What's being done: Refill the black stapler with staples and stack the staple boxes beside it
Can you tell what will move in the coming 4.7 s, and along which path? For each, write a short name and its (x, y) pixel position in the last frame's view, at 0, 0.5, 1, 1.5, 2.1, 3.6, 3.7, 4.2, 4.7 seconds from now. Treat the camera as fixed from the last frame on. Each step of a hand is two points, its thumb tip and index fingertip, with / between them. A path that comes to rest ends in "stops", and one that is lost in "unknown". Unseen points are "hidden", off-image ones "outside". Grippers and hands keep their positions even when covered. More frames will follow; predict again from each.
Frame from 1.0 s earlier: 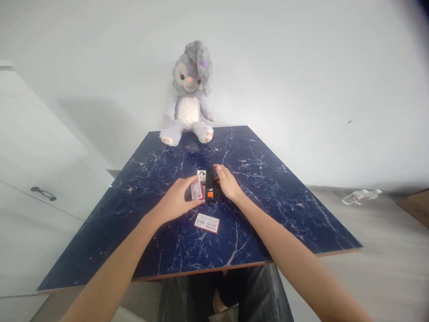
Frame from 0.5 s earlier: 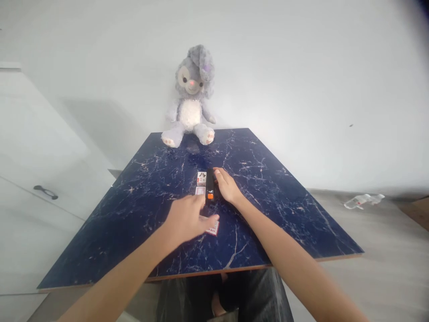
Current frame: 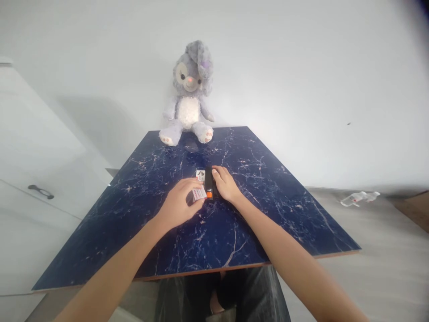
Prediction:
small red and white staple box: (198, 193) (198, 192) (197, 189) (198, 184) (199, 187) stops
left hand: (203, 202)/(205, 192) (199, 205)/(198, 185) (201, 203)/(198, 186) (196, 189)/(196, 184) (201, 195)/(192, 197) (200, 202)/(193, 194) (201, 202)/(194, 194) (201, 202)/(193, 173) (203, 202)/(198, 179)
right hand: (215, 170)/(211, 168) (214, 171)/(210, 168) (213, 172)/(210, 169) (212, 172)/(210, 169) (212, 172)/(209, 169) (212, 172)/(209, 169) (212, 172)/(209, 169) (211, 172)/(209, 167) (208, 174)/(216, 161)

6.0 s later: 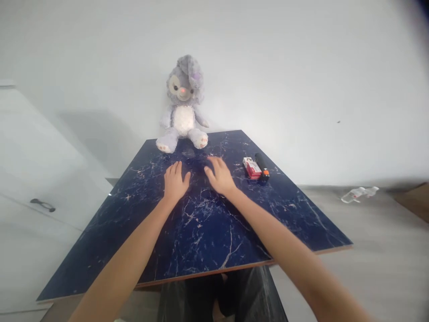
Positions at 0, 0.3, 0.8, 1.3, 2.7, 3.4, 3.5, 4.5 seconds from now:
black stapler with orange tip: (262, 167) (262, 167) (262, 167) (262, 167) (262, 167) (262, 167) (262, 167) (201, 172)
small red and white staple box: (253, 168) (253, 168) (253, 168) (253, 168) (253, 168) (253, 168) (253, 168) (195, 181)
small red and white staple box: (254, 174) (254, 174) (254, 174) (254, 174) (254, 174) (254, 174) (254, 174) (195, 190)
white box with stapler picture: (248, 162) (248, 162) (248, 162) (248, 162) (248, 162) (248, 162) (248, 162) (190, 171)
left hand: (191, 172)/(185, 160) (197, 179)/(195, 172) (197, 180)/(196, 173) (197, 180)/(196, 174) (194, 176)/(191, 167) (194, 178)/(191, 167) (191, 173)/(185, 162) (150, 182)/(150, 176)
right hand: (209, 168)/(210, 157) (201, 183)/(200, 177) (202, 184)/(201, 176) (202, 183)/(200, 177) (207, 177)/(206, 173) (209, 176)/(208, 173) (218, 166)/(217, 162) (201, 173)/(205, 169)

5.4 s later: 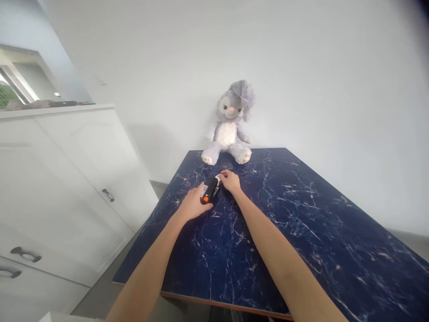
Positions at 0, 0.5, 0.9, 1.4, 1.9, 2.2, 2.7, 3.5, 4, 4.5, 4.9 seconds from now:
black stapler with orange tip: (211, 189) (213, 188) (212, 187) (214, 185) (216, 191) (217, 193) (216, 193) (230, 201) (230, 201) (230, 201) (222, 192)
small red and white staple box: (203, 191) (202, 189) (196, 187) (196, 186) (187, 181) (190, 182) (200, 184) (213, 190) (221, 192) (219, 190) (194, 200)
white box with stapler picture: (219, 183) (208, 182) (206, 182) (206, 181) (211, 184) stops
left hand: (212, 205)/(203, 182) (211, 202)/(201, 180) (200, 192)/(195, 180) (199, 192)/(194, 181) (191, 185)/(186, 177) (189, 184)/(188, 177) (194, 184)/(196, 178) (207, 191)/(206, 188) (211, 192)/(213, 189) (213, 192)/(211, 185) (195, 190)/(196, 185)
right hand: (221, 175)/(220, 174) (219, 172)/(215, 180) (224, 171)/(216, 178) (233, 169)/(224, 175) (233, 193)/(225, 190) (236, 191)/(231, 187) (236, 193)/(227, 189) (233, 187)/(233, 185) (233, 188)/(231, 184) (225, 196)/(224, 182) (231, 194)/(240, 180)

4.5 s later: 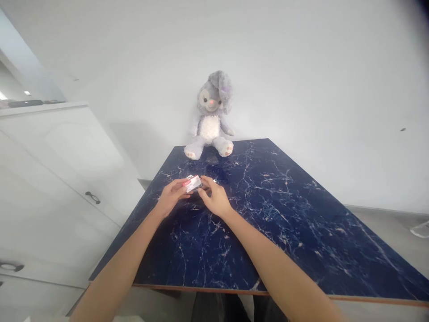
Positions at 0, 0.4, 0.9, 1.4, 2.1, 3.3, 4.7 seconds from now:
black stapler with orange tip: (194, 195) (195, 187) (193, 188) (198, 187) (199, 189) (201, 187) (233, 213)
small red and white staple box: (193, 184) (173, 196) (169, 197) (165, 198) (180, 190) (231, 233) (231, 233)
left hand: (188, 187)/(188, 180) (174, 186)/(176, 181) (189, 197)/(187, 178) (192, 190)/(192, 183) (187, 190)/(189, 188) (200, 202)/(206, 185) (212, 199)/(216, 187)
right hand: (200, 190)/(199, 177) (209, 187)/(219, 173) (206, 192)/(212, 175) (205, 193)/(213, 174) (205, 196)/(210, 176) (224, 178)/(222, 175) (252, 212)/(244, 205)

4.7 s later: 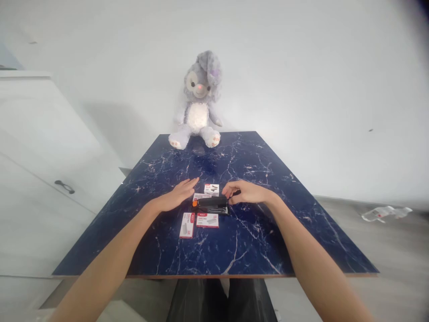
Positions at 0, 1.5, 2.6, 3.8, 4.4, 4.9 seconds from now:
black stapler with orange tip: (211, 205) (206, 191) (202, 189) (200, 188) (197, 194) (189, 203)
small red and white staple box: (188, 224) (188, 224) (186, 230) (192, 207) (211, 180) (202, 188)
left hand: (192, 190)/(197, 178) (192, 188)/(195, 177) (181, 174)/(185, 177) (183, 189)/(194, 188) (183, 183)/(190, 179) (195, 187)/(201, 183)
right hand: (230, 203)/(222, 197) (221, 199)/(223, 196) (192, 232)/(183, 218) (199, 213)/(192, 199) (215, 188)/(216, 178) (206, 196)/(203, 185)

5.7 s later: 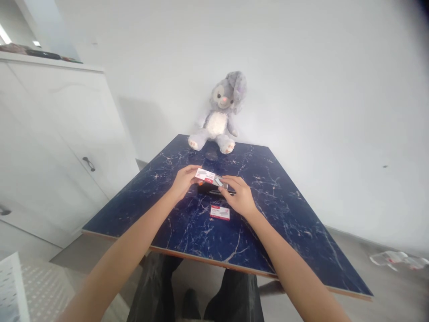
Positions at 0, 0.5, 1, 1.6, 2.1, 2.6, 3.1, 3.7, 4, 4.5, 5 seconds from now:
black stapler with orange tip: (210, 189) (210, 189) (210, 189) (210, 189) (220, 188) (217, 188) (216, 190) (217, 188) (218, 190) (216, 189) (213, 189)
small red and white staple box: (206, 176) (207, 183) (206, 183) (206, 180) (199, 193) (195, 206) stops
left hand: (202, 170)/(202, 169) (204, 172)/(205, 172) (203, 173)/(202, 172) (197, 173)/(197, 170) (189, 182)/(190, 179) (188, 176)/(188, 172) (189, 175)/(189, 173) (190, 177)/(190, 175) (193, 180)/(194, 177) (199, 196)/(203, 184) (201, 196)/(205, 186)
right hand: (222, 187)/(219, 181) (217, 195)/(214, 195) (218, 199)/(212, 193) (224, 191)/(225, 191) (237, 185)/(235, 185) (234, 192)/(231, 193) (235, 192)/(230, 193) (235, 193)/(233, 194) (242, 189)/(236, 188) (241, 192)/(237, 181) (234, 194)/(230, 194)

